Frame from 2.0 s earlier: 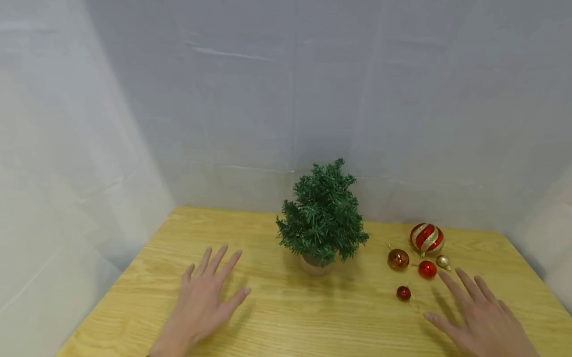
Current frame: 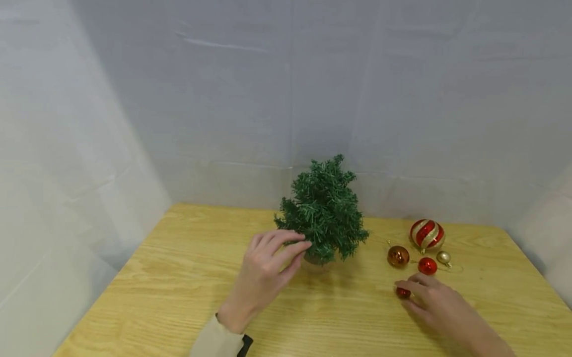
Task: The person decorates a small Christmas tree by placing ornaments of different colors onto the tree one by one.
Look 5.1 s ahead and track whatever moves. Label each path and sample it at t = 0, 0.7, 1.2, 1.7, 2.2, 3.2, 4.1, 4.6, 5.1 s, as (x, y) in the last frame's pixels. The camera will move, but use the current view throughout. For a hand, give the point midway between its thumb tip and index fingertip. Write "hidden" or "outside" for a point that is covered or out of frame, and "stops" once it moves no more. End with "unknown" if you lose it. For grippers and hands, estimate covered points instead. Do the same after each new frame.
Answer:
small dark red ball ornament: (403, 292) (409, 294) (406, 288) (398, 283) (397, 279) (391, 272) (375, 266) (374, 268) (377, 274)
left hand: (299, 248) (302, 250) (300, 250) (301, 249) (301, 249) (302, 250) (332, 273) (330, 267) (327, 264)
right hand: (385, 292) (393, 295) (391, 290) (385, 285) (385, 277) (384, 272) (370, 267) (368, 268) (368, 275)

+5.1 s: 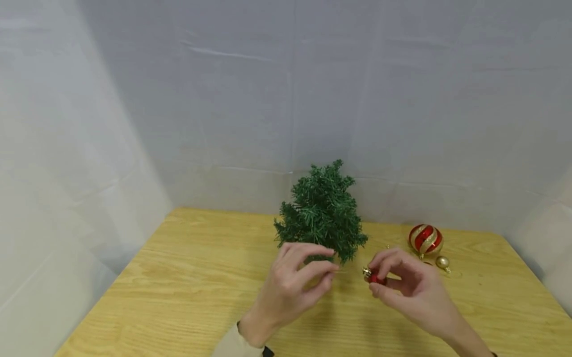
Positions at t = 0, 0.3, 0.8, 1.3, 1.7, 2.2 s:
small dark red ball ornament: (376, 278) (376, 283) (377, 291) (382, 291) (366, 282) (353, 253)
left hand: (327, 267) (327, 269) (328, 271) (327, 270) (325, 260) (321, 241)
right hand: (367, 279) (359, 285) (343, 289) (348, 282) (352, 268) (349, 239)

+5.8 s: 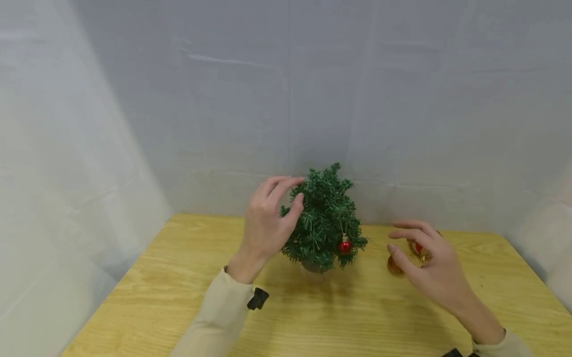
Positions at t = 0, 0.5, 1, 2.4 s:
right hand: (378, 241) (409, 244) (420, 245) (409, 240)

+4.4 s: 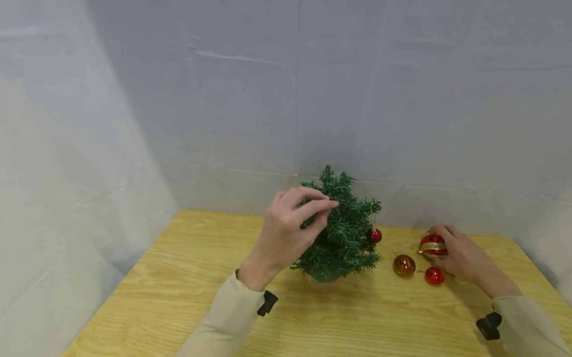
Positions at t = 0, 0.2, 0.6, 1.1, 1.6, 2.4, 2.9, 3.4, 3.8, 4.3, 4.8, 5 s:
large red and gold striped ornament: (434, 246) (435, 247) (440, 244) (440, 242) (439, 243) (438, 244) (430, 247) (419, 252) (409, 253) (397, 260) (385, 260) (385, 260)
left hand: (324, 208) (325, 209) (324, 208) (323, 207) (317, 206) (317, 206) (317, 207) (318, 213) (335, 249) (348, 263) (348, 267) (345, 269)
right hand: (417, 245) (418, 246) (422, 243) (427, 242) (426, 242) (432, 244) (425, 250) (410, 254) (404, 259) (392, 268) (384, 271) (382, 272)

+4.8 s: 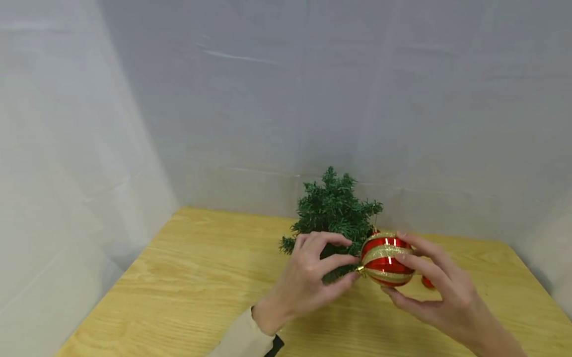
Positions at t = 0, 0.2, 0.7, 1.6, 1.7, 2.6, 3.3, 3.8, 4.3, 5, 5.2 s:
large red and gold striped ornament: (387, 260) (387, 260) (397, 266) (398, 283) (398, 283) (399, 278) (380, 293) (363, 306) (359, 305) (361, 299) (362, 297)
left hand: (349, 266) (346, 269) (341, 267) (345, 274) (347, 275) (353, 279) (347, 278) (344, 277) (336, 275) (336, 263) (336, 261)
right hand: (385, 271) (384, 272) (382, 272) (364, 280) (362, 278) (363, 273) (363, 278) (358, 282) (356, 285) (351, 268) (352, 264)

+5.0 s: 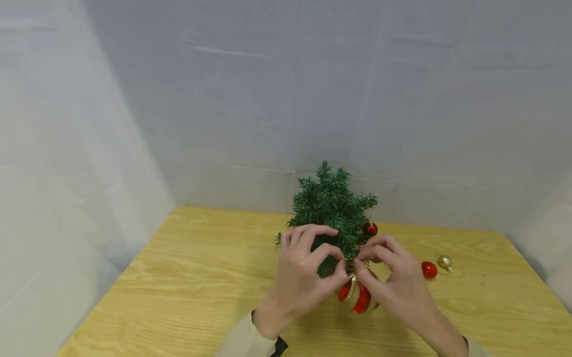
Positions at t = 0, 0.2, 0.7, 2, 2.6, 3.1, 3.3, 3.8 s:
left hand: (332, 258) (332, 256) (334, 254) (324, 260) (295, 243) (299, 246) (300, 248) (300, 251)
right hand: (347, 262) (349, 259) (347, 255) (353, 266) (396, 252) (419, 244) (419, 247) (399, 267)

